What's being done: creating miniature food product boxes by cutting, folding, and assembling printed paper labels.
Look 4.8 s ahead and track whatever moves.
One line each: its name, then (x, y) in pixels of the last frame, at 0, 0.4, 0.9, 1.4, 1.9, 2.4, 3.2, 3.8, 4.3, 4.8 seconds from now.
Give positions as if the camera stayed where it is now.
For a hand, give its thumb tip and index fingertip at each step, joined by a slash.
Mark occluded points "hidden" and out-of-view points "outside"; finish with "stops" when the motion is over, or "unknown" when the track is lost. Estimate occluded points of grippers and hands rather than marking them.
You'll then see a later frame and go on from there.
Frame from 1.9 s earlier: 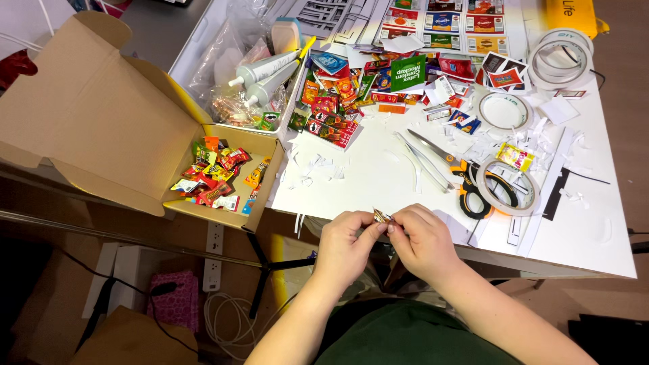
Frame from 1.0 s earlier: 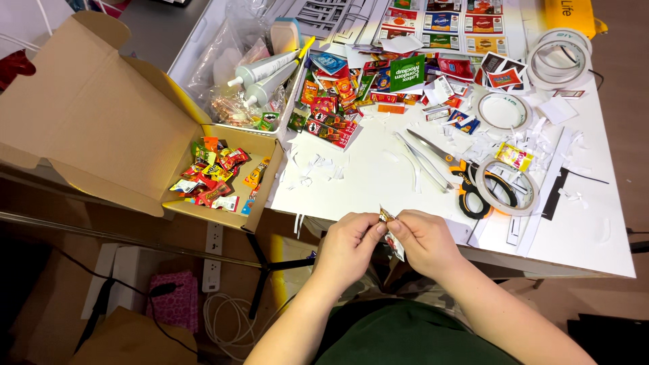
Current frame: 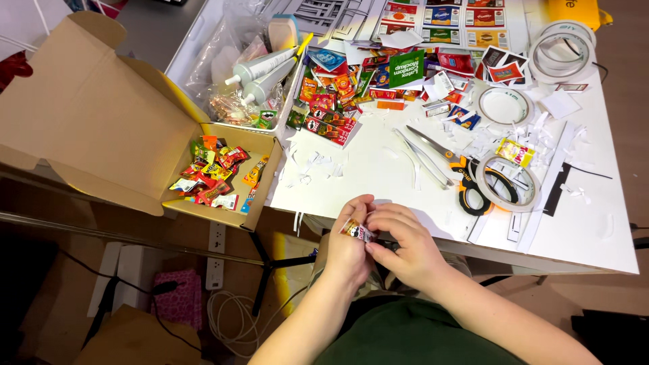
small white and gold Pringles paper pack: (360, 233) (378, 216) (379, 215) (380, 220) (378, 218) (378, 225) (381, 214) (378, 219) stops
left hand: (361, 202)/(371, 198) (384, 224)/(377, 203) (386, 219)/(382, 218) (379, 220)/(377, 225) (387, 233)/(381, 216) (388, 236)/(379, 218) (383, 225)/(371, 200) (381, 226)/(377, 203) (376, 226)/(372, 205) (356, 207)/(357, 203)
right hand: (365, 244)/(369, 227) (387, 230)/(388, 215) (388, 230)/(393, 226) (386, 226)/(389, 225) (381, 239)/(383, 219) (384, 237)/(384, 230) (387, 230)/(382, 220) (386, 227)/(386, 223) (387, 227)/(390, 217) (396, 228)/(395, 225)

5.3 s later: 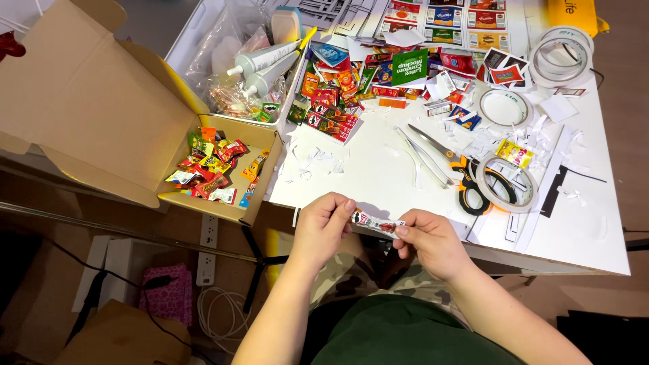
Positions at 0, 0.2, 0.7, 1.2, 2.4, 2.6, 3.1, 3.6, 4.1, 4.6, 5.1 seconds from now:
small white and gold Pringles paper pack: (378, 224) (380, 213) (385, 214) (388, 221) (382, 232) (383, 232) (384, 236) (385, 229) (383, 229) (390, 223) (386, 228)
left hand: (352, 198)/(353, 215) (355, 207)/(352, 226) (359, 216)/(362, 232) (363, 222)/(357, 241) (365, 229)/(358, 252) (363, 231)/(356, 253) (365, 236)/(352, 254) (362, 236)/(353, 252) (359, 234)/(350, 250) (364, 227)/(362, 247) (362, 228)/(367, 237)
right hand: (398, 228)/(396, 233) (405, 221)/(401, 229) (410, 214)/(401, 227) (420, 209)/(418, 236) (385, 233)/(393, 224) (381, 235)/(395, 218) (393, 241)/(398, 226) (412, 225)/(402, 214) (408, 213)/(408, 225) (413, 219)/(412, 236) (406, 210)/(410, 233)

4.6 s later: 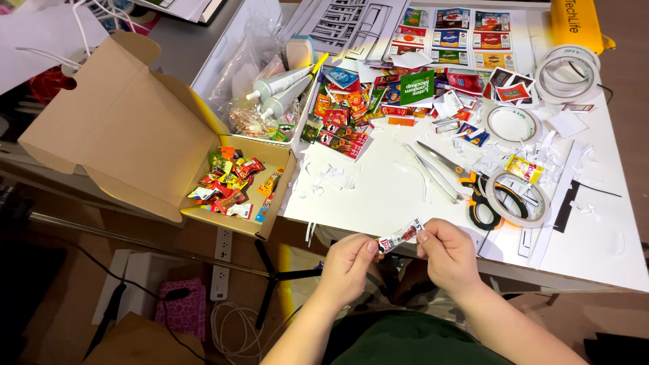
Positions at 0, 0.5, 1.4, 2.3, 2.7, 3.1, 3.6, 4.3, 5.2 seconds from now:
small white and gold Pringles paper pack: (400, 237) (396, 242) (376, 222) (361, 220) (374, 235) (373, 235) (365, 227) (385, 225) (389, 226)
orange and black scissors: (471, 180) (471, 180) (471, 180) (471, 178) (488, 177) (498, 184) (487, 210) (426, 272) (426, 271)
left hand: (374, 242)/(372, 261) (372, 242)/(377, 251) (377, 234)/(369, 218) (362, 231)/(352, 216) (373, 245)/(367, 232) (373, 245)/(366, 231) (367, 237)/(359, 223) (385, 236)/(378, 220) (389, 238)/(381, 222)
right hand: (423, 233)/(422, 251) (415, 225)/(420, 248) (474, 208)/(469, 204) (496, 204)/(498, 184) (504, 205)/(504, 173) (490, 224)/(474, 196) (468, 251)/(469, 213) (418, 310)/(408, 258) (417, 309)/(410, 258)

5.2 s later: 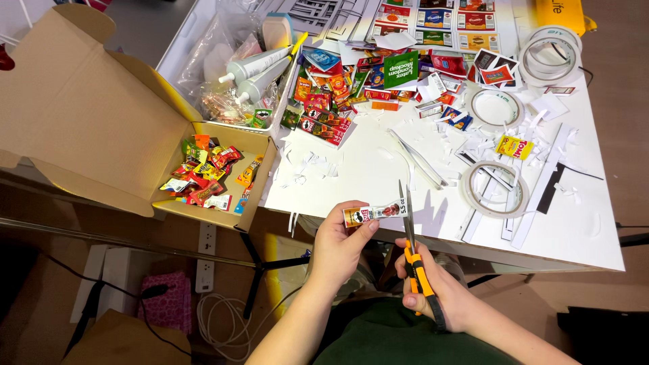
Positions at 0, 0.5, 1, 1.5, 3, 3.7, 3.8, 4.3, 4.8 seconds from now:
small white and gold Pringles paper pack: (374, 212) (375, 214) (376, 215) (375, 216) (355, 230) (361, 231) stops
orange and black scissors: (413, 257) (413, 257) (413, 257) (413, 258) (397, 272) stops
left hand: (375, 224)/(366, 208) (376, 225)/(367, 210) (376, 227)/(367, 211) (376, 227)/(367, 211) (356, 241)/(354, 219) (362, 242)/(362, 220) stops
right hand: (403, 295)/(396, 243) (404, 294)/(396, 242) (403, 294)/(396, 244) (398, 290)/(396, 250) (406, 318)/(381, 256) (400, 311)/(381, 255) (400, 310)/(382, 255) (397, 312)/(384, 253) (399, 311)/(383, 261)

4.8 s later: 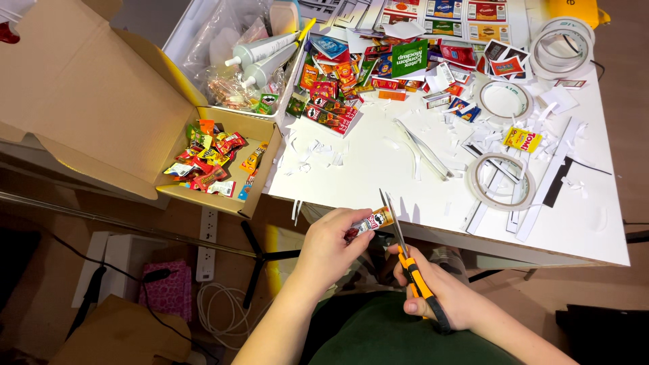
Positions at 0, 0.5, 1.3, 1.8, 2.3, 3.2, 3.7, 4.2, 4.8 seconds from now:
small white and gold Pringles paper pack: (369, 223) (370, 223) (358, 217) (335, 200) (363, 221) (369, 243) (368, 222) (367, 196) (373, 197)
orange and black scissors: (407, 261) (407, 262) (412, 254) (492, 176) (491, 170) stops
left hand: (369, 234)/(370, 212) (369, 234)/(372, 212) (366, 229)/(361, 206) (337, 215)/(328, 190) (351, 236)/(358, 212) (347, 235)/(352, 248) (344, 225)/(349, 246) (340, 187)/(348, 202) (348, 194)/(357, 218)
right hand: (404, 302)/(387, 252) (397, 299)/(390, 260) (396, 292)/(395, 244) (504, 213)/(504, 185) (429, 205)/(426, 195) (391, 231)/(394, 250) (396, 213)/(396, 241) (396, 175)/(387, 201) (402, 173)/(394, 201)

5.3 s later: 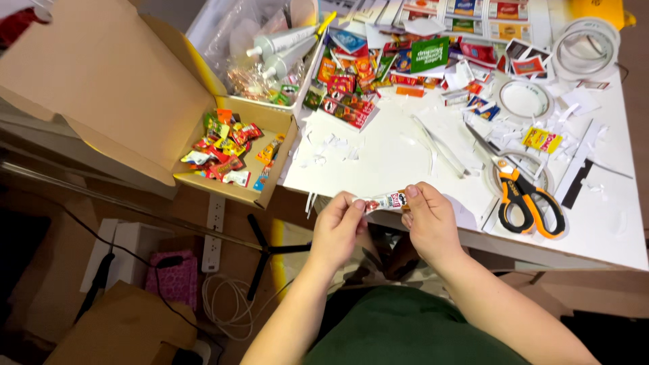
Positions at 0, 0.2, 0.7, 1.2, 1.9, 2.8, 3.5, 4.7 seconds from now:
small white and gold Pringles paper pack: (384, 202) (383, 213) (378, 216) (362, 209) (352, 216) (260, 161) (259, 171) (259, 171)
dark red and black Pringles label: (346, 108) (346, 108) (346, 108) (346, 108) (346, 108) (346, 108) (346, 108) (353, 167)
left hand: (360, 201)/(363, 214) (359, 210)/(362, 222) (358, 217)/(360, 222) (341, 221)/(349, 238) (332, 227)/(335, 223) (255, 179)/(249, 185) (335, 205)/(333, 202) (338, 188)/(333, 176)
right hand: (414, 185)/(405, 206) (411, 193)/(404, 219) (409, 196)/(403, 225) (394, 206)/(388, 223) (384, 208)/(381, 226) (387, 197)/(381, 209) (376, 139)/(366, 127) (415, 126)/(420, 111)

